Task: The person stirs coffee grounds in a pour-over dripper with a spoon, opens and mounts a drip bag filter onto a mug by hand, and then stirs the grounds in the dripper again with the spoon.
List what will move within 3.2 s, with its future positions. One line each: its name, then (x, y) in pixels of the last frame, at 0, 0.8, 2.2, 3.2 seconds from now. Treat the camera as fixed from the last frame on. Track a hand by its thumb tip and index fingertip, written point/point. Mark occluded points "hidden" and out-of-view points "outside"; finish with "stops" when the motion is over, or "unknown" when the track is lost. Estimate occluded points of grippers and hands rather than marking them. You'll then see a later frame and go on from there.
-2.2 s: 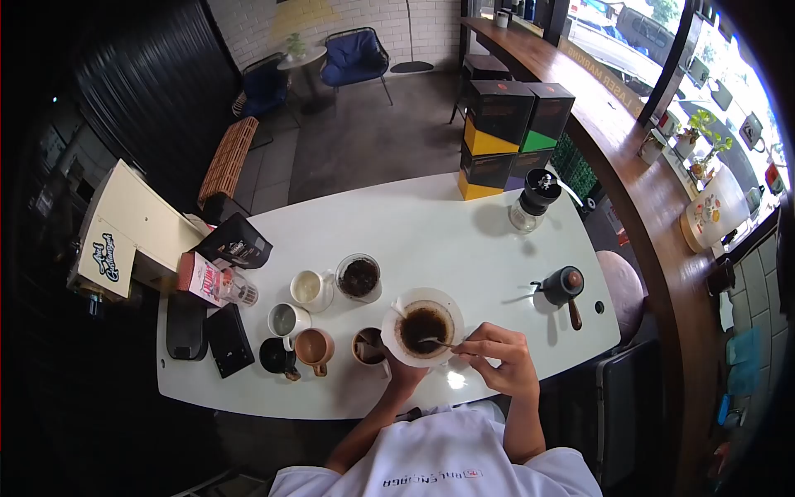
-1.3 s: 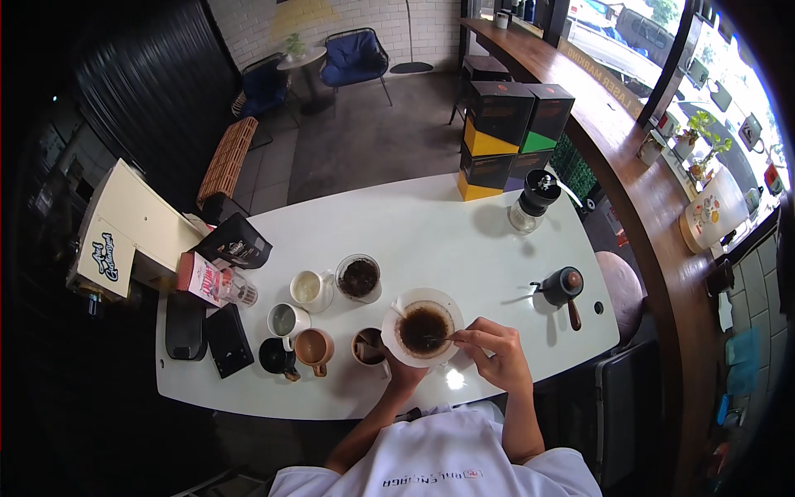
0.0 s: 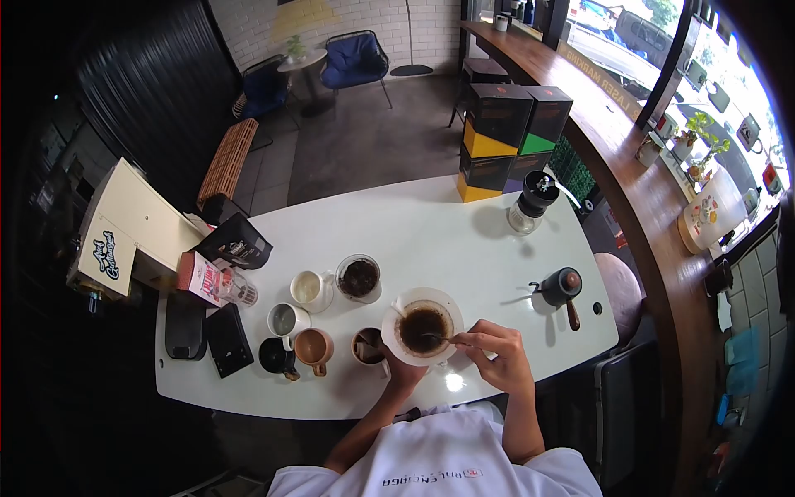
metal spoon: (443, 338) (445, 340) (448, 329) (447, 322)
right hand: (457, 349)/(452, 338) (463, 349)/(454, 339) (469, 331)/(463, 326) (464, 327)/(463, 320)

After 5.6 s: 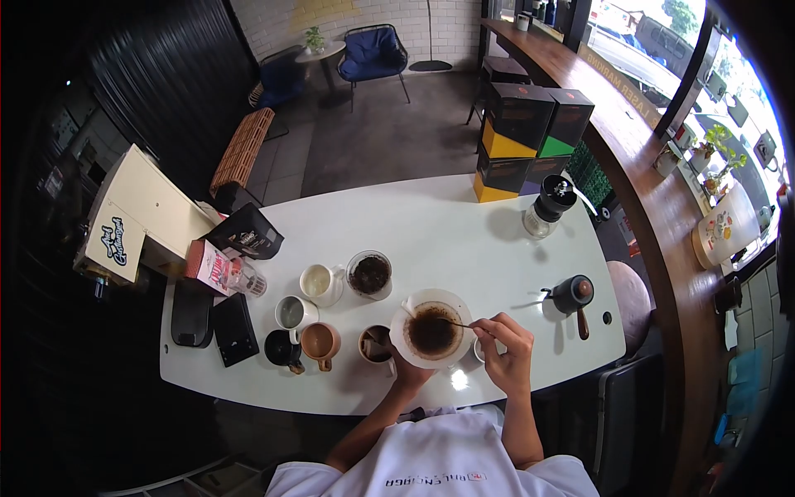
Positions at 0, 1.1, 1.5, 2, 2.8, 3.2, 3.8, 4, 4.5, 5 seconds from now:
metal spoon: hidden (457, 324) (458, 324) (458, 323) (465, 326) (466, 330) (466, 339) (457, 344) (453, 336) (470, 338)
left hand: (449, 356)/(413, 318) (451, 351)/(418, 316) (451, 352)/(417, 316) (451, 349)/(419, 315) (449, 342)/(424, 314) (452, 345)/(425, 313) (449, 348)/(425, 311) (445, 351)/(424, 312) (437, 354)/(420, 304) (440, 350)/(422, 299)

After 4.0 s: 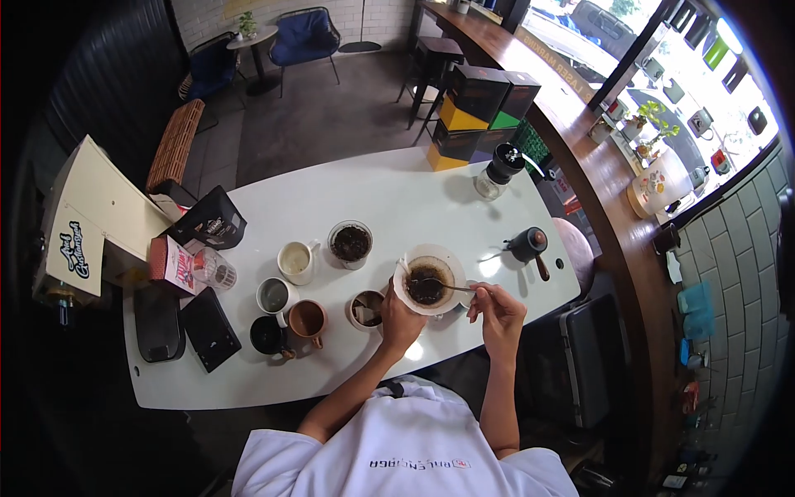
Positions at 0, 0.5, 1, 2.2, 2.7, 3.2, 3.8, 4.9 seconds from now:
metal spoon: (457, 288) (451, 284) (465, 283) (492, 263) (456, 285) (454, 276) (452, 282) (449, 285)
pour-over dripper with paper filter and coffee grounds: (429, 281) (434, 282) (434, 277) (455, 247) (427, 273) stops
left hand: (433, 305)/(409, 271) (428, 308)/(405, 264) (434, 302)/(409, 257) (457, 293)/(433, 239) (431, 299)/(413, 263) (435, 306)/(415, 264) (437, 299)/(422, 275) (426, 304)/(396, 259)
right hand: (478, 289)/(470, 287) (465, 280)/(458, 279) (461, 281)/(469, 269) (509, 251)/(509, 244) (463, 278)/(463, 277) (470, 274)/(465, 273) (472, 275)/(463, 279) (459, 285)/(462, 279)

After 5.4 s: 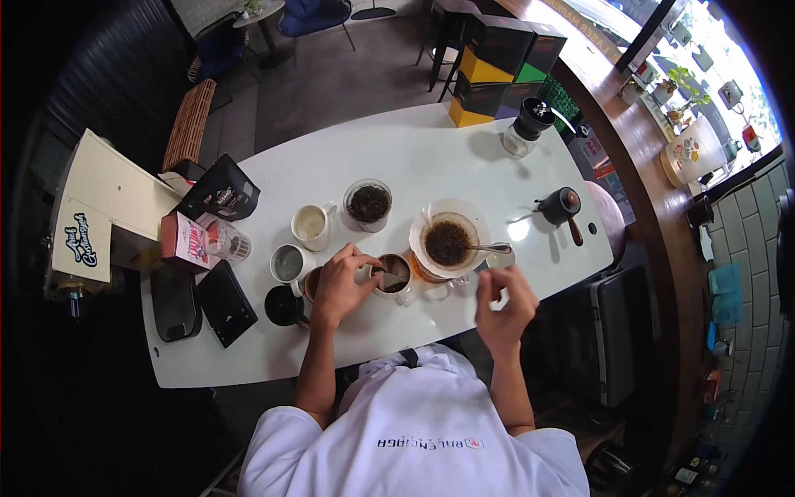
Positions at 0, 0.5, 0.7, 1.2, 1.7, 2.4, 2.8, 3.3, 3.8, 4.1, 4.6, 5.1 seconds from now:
left hand: (379, 279)/(378, 262) (384, 284)/(383, 267) (384, 283)/(381, 270) (381, 284)/(377, 275) (383, 286)/(377, 277) (377, 287)/(373, 283) (379, 292)/(374, 286) (379, 296)/(374, 292) (383, 301)/(376, 296) (382, 304)/(378, 296) (382, 305)/(377, 297) (381, 310)/(375, 305)
right hand: (480, 274)/(486, 273) (403, 289)/(405, 283) (402, 285)/(401, 278) (405, 283)/(403, 272) (406, 286)/(406, 272) (403, 271)/(407, 266) (402, 268)/(407, 263) (402, 268)/(405, 263) (408, 276)/(411, 266) (414, 280)/(418, 270) (417, 281)/(420, 274) (417, 288)/(423, 282)

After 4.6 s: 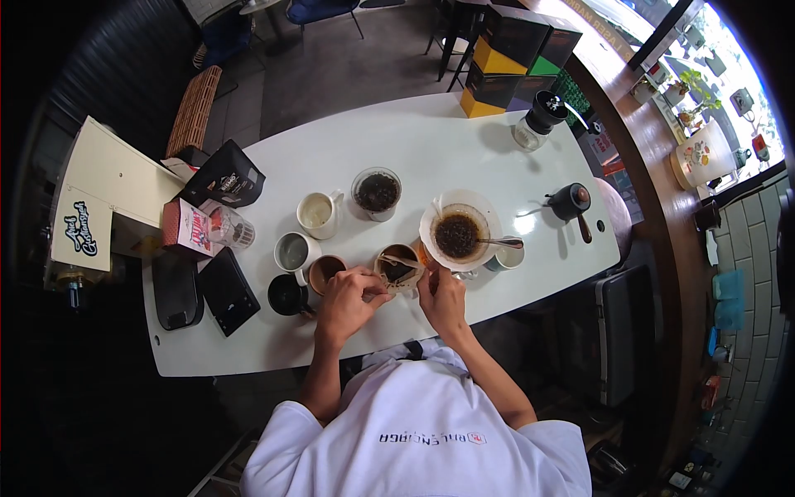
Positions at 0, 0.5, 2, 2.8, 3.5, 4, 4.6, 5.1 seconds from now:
left hand: (388, 296)/(383, 288) (387, 301)/(381, 296) (387, 290)/(374, 285) (385, 280)/(376, 281) (375, 273)/(369, 273) stops
right hand: (424, 272)/(428, 265) (424, 279)/(430, 274) (420, 279)/(422, 279) (421, 282)/(424, 274) (422, 282)/(425, 278) (418, 284)/(423, 281) (407, 273)/(415, 263) (403, 264)/(416, 264)

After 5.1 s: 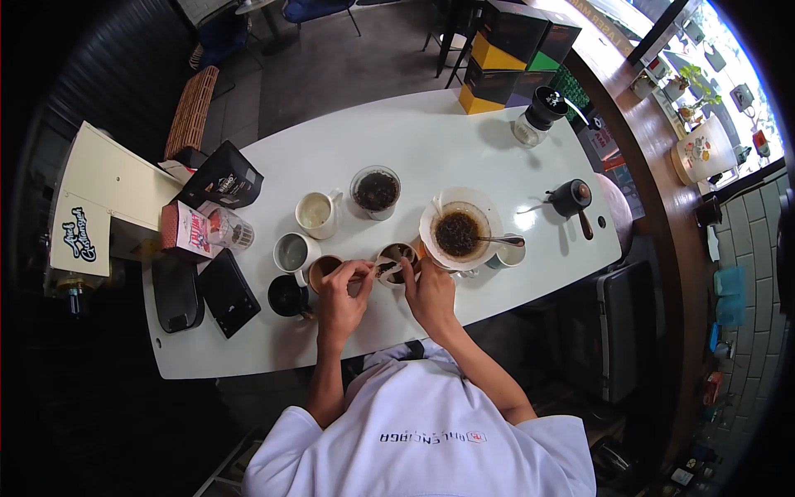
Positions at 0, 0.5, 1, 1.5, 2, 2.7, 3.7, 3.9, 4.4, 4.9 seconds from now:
left hand: (372, 273)/(368, 272) (373, 273)/(370, 273) (373, 272)/(369, 274) (372, 272)/(369, 273) (373, 271)/(369, 272) (362, 277)/(355, 279) (394, 259)/(398, 244) (396, 259)/(406, 245) (389, 250)/(390, 248) (387, 237)/(381, 233)
right hand: (404, 263)/(417, 263) (409, 261)/(413, 268) (410, 263)/(413, 270) (410, 266)/(413, 269) (411, 265)/(413, 270) (408, 283)/(410, 281) (401, 305)/(403, 298) (401, 307)/(403, 300) (403, 309)/(404, 303) (410, 297)/(414, 292)

